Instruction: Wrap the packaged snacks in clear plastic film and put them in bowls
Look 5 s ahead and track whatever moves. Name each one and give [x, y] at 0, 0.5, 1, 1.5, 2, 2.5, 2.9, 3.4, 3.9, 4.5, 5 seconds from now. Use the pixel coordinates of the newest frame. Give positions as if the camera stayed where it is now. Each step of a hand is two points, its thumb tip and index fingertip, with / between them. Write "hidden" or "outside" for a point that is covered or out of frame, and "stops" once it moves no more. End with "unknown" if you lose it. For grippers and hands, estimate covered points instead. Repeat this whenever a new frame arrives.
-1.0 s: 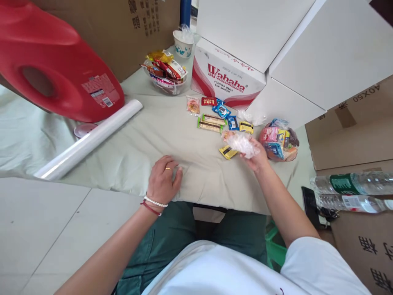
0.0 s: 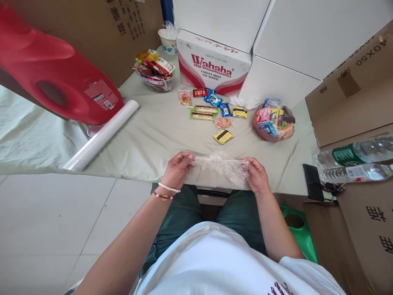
clear plastic film sheet: [220, 167] [212, 166] [203, 175] [205, 172] [212, 174] [199, 161] [204, 158] [201, 158] [202, 161] [197, 157] [206, 159]
left hand: [195, 155]/[191, 157] [185, 146]/[179, 149] [190, 162]/[185, 158] [174, 194]/[182, 195] [205, 171]/[199, 164] [186, 144]/[184, 148] [181, 134]/[178, 133] [183, 144]/[182, 145] [181, 168]/[184, 141] [176, 159]/[175, 136] [183, 156]/[184, 145]
right hand: [246, 161]/[244, 162] [245, 179]/[235, 180] [221, 187]/[216, 175] [215, 150]/[216, 154] [208, 148]/[212, 154] [205, 172]/[198, 164] [206, 189]/[199, 176] [205, 187]/[200, 174] [215, 207]/[204, 207] [187, 189]/[175, 184] [189, 194]/[179, 187]

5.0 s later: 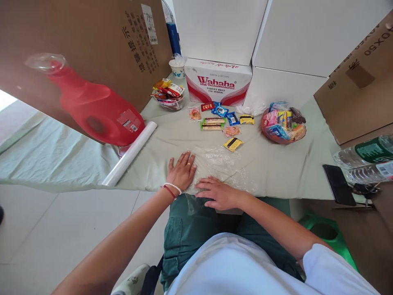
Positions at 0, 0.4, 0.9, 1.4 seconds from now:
pair of green-wrapped snack bars: [213, 124] [213, 124] [210, 125] [212, 154]
right hand: [205, 202]/[196, 196] [217, 124]/[214, 115] [213, 132]/[213, 123] [216, 160]/[216, 150]

